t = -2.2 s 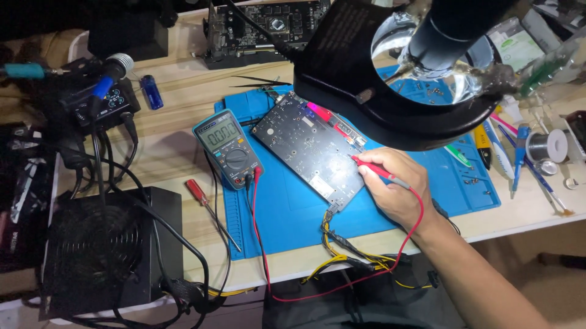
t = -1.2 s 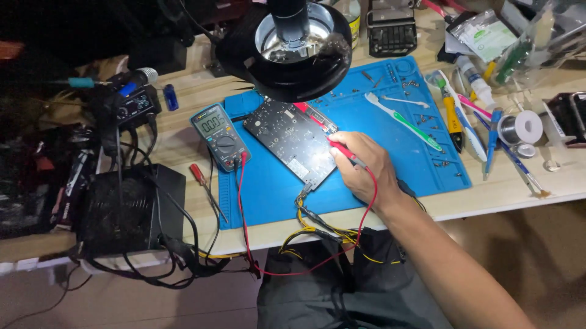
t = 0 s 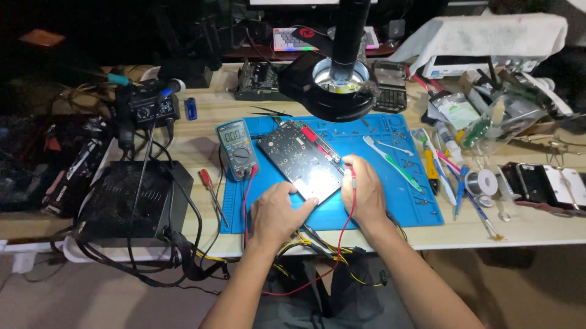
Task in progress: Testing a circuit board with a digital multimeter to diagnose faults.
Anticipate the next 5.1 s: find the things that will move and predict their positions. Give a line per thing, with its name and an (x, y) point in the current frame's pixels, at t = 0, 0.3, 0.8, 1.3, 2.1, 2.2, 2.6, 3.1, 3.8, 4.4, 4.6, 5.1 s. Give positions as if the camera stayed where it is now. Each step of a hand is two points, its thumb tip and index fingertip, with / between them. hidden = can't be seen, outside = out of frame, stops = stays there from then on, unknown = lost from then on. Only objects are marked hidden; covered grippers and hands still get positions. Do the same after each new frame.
red multimeter probe: (352, 173) (350, 173) (349, 175) (350, 177) (351, 177) (351, 177) (353, 177) (355, 177) (352, 179) (343, 181) (340, 183) (354, 172)
left hand: (314, 199)/(295, 191) (316, 202)/(295, 190) (318, 208)/(295, 186) stops
right hand: (348, 169)/(344, 160) (343, 171)/(343, 162) (341, 172)/(340, 170) (342, 171)/(340, 170) (344, 172)/(341, 170) (345, 173)/(341, 170) (346, 172)/(342, 169) (349, 174)/(343, 170) (346, 175)/(341, 171) (339, 179)/(328, 166) (339, 180)/(327, 170) (349, 171)/(344, 162)

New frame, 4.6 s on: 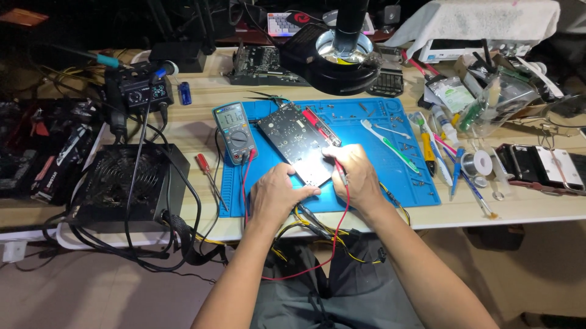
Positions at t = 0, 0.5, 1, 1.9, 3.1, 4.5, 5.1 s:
red multimeter probe: (339, 167) (353, 157) (353, 158) (350, 159) stops
right hand: (338, 164)/(326, 154) (348, 155)/(343, 146) (347, 156)/(343, 147) (346, 155)/(341, 148) (337, 158)/(337, 152) (337, 157)/(335, 153) (337, 158)/(333, 155)

